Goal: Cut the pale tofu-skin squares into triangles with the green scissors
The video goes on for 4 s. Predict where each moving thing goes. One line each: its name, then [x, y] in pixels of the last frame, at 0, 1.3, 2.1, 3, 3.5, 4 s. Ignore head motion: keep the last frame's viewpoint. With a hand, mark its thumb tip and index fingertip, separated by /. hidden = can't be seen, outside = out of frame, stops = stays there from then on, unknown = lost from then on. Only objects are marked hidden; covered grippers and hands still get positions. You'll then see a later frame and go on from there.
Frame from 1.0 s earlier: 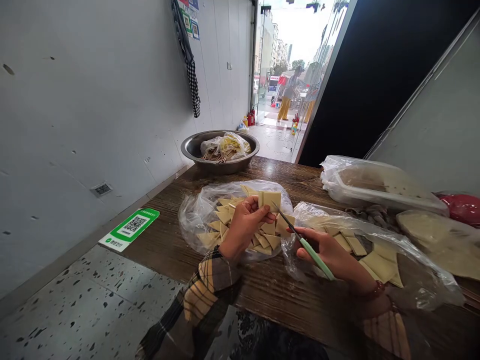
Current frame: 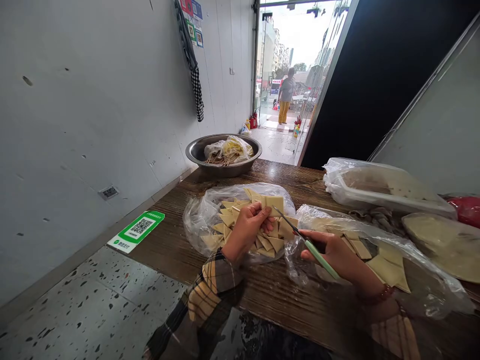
green-handled scissors: [307, 243] [304, 243] [315, 226] [309, 227] [311, 226] [310, 230]
pale tofu-skin square: [273, 205] [283, 217] hidden hidden hidden hidden
pale tofu-skin square: [287, 227] [287, 227] [287, 227] [291, 225] [282, 213] [267, 201]
left hand: [274, 207]/[271, 216] [281, 213]/[278, 220] [264, 208]/[263, 191] [289, 234]/[294, 223] [283, 215]/[288, 211] [272, 202]/[267, 200]
right hand: [299, 253]/[294, 233] [296, 252]/[292, 231] [306, 230]/[303, 218] [302, 230]/[299, 219] [302, 229]/[300, 218] [303, 237]/[300, 223]

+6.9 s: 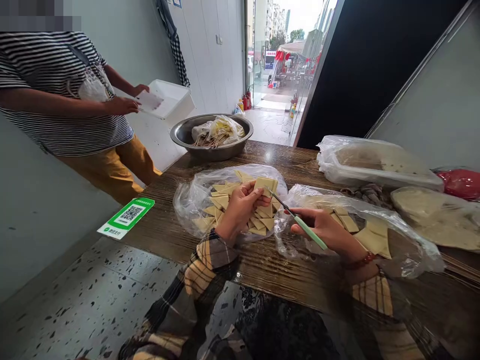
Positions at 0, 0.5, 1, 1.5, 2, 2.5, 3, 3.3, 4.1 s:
green-handled scissors: [296, 218] [296, 218] [296, 220] [295, 219] [295, 218] [294, 220] [294, 219] [293, 219] [307, 202]
pale tofu-skin square: [265, 187] [265, 186] [266, 185] [266, 186] [265, 186] [269, 191] [270, 191] [273, 194] hidden
left hand: [268, 189]/[266, 187] [268, 190]/[264, 192] [269, 189]/[267, 192] [270, 191]/[268, 196] [266, 188]/[263, 192] [270, 189]/[267, 199] [269, 188]/[265, 196] [270, 190]/[268, 196] [246, 182]/[245, 175]
right hand: [289, 229]/[284, 214] [289, 230]/[283, 213] [288, 230]/[282, 213] [287, 231]/[282, 212] [288, 229]/[283, 214] [286, 230]/[282, 212] [287, 229]/[283, 213] [285, 228]/[281, 210] [298, 207]/[294, 196]

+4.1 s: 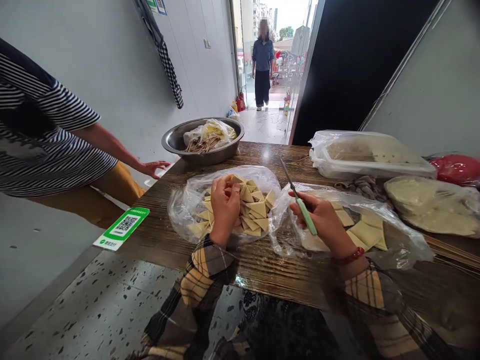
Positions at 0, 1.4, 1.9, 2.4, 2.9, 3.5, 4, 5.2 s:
green-handled scissors: [299, 200] [365, 213] [386, 206] [388, 207] [389, 210] [376, 224] [310, 220] [306, 217]
pale tofu-skin strip: hidden hidden hidden hidden [324, 197] [302, 205] [260, 177] [277, 181]
left hand: [237, 184]/[235, 178] [324, 220]/[330, 206] [328, 197]/[328, 190] [320, 204]/[318, 192] [323, 204]/[323, 200] [295, 203]/[285, 200] [256, 182]/[249, 179] [276, 186]/[268, 184]
right hand: [289, 206]/[287, 194] [354, 216]/[352, 195] [381, 206]/[376, 194] [384, 208]/[378, 195] [385, 214]/[375, 199] [364, 232]/[349, 209] [302, 234]/[287, 214] [300, 230]/[293, 212]

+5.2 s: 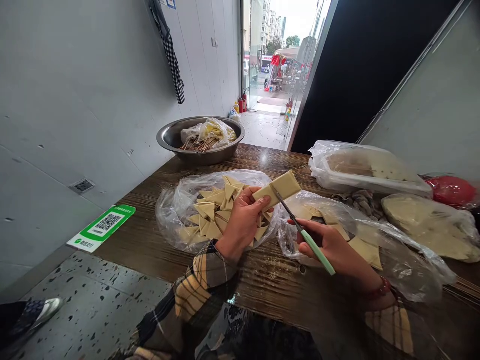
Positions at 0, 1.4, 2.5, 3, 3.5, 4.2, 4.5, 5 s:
green-handled scissors: [302, 231] [299, 231] [297, 233] [284, 226] stops
pale tofu-skin strip: [275, 191] [268, 202] [253, 186] [248, 184] [257, 188] [257, 189] stops
left hand: [273, 197]/[265, 193] [274, 202]/[266, 198] [256, 190]/[252, 186] [250, 187]/[247, 186] [258, 193]/[255, 190] [259, 194]/[255, 191] [256, 192]/[253, 192] [258, 192]/[257, 196]
right hand: [295, 245]/[289, 224] [290, 240]/[283, 229] [289, 247]/[283, 224] [274, 241]/[270, 221] [278, 240]/[271, 224] [278, 240]/[271, 226] [278, 240]/[273, 223] [278, 240]/[275, 219]

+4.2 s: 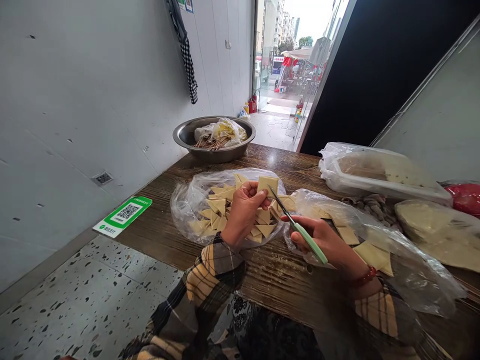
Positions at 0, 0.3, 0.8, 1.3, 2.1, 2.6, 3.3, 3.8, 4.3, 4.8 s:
green-handled scissors: [295, 224] [296, 225] [295, 225] [296, 223] [294, 224] [293, 222] [315, 206] [316, 206] [306, 216] [301, 225]
pale tofu-skin strip: [268, 186] [267, 187] [269, 189] [275, 191] [272, 194] [267, 196] hidden hidden hidden hidden
pale tofu-skin square: [287, 203] [287, 203] [287, 203] [287, 203] [287, 203] [287, 203] [291, 202] [287, 198] [268, 181] [266, 180]
left hand: [270, 191]/[266, 188] [267, 189]/[264, 189] [269, 189]/[268, 193] [275, 191]/[273, 196] [271, 190]/[268, 197] [270, 193]/[266, 199] [283, 208]/[287, 200] [283, 201]/[286, 199] [265, 184]/[264, 183] [267, 184]/[262, 184]
right hand: [288, 235]/[280, 223] [286, 236]/[282, 220] [286, 236]/[283, 216] [287, 236]/[282, 217] [287, 233]/[284, 215] [285, 230]/[281, 214] [306, 212]/[300, 199] [307, 212]/[301, 200] [297, 224]/[292, 209] [291, 235]/[284, 219]

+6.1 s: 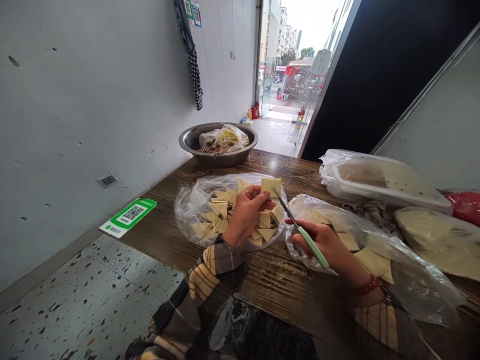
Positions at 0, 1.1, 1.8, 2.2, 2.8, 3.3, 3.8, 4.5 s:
green-handled scissors: [299, 228] [299, 229] [298, 229] [297, 229] [296, 227] [317, 214] [372, 197] [366, 193]
pale tofu-skin square: [271, 187] [274, 194] [275, 197] [278, 201] [268, 200] hidden hidden hidden
left hand: [271, 192]/[266, 192] [274, 195]/[273, 199] [273, 194]/[270, 200] [277, 196]/[273, 202] [270, 195]/[267, 201] [262, 191]/[263, 185] [320, 223]/[324, 225] [312, 220]/[312, 215]
right hand: [290, 236]/[283, 225] [290, 238]/[287, 223] [290, 237]/[287, 224] [289, 237]/[286, 223] [287, 235]/[283, 223] [306, 218]/[300, 207] [362, 199]/[349, 188] [361, 197]/[345, 185]

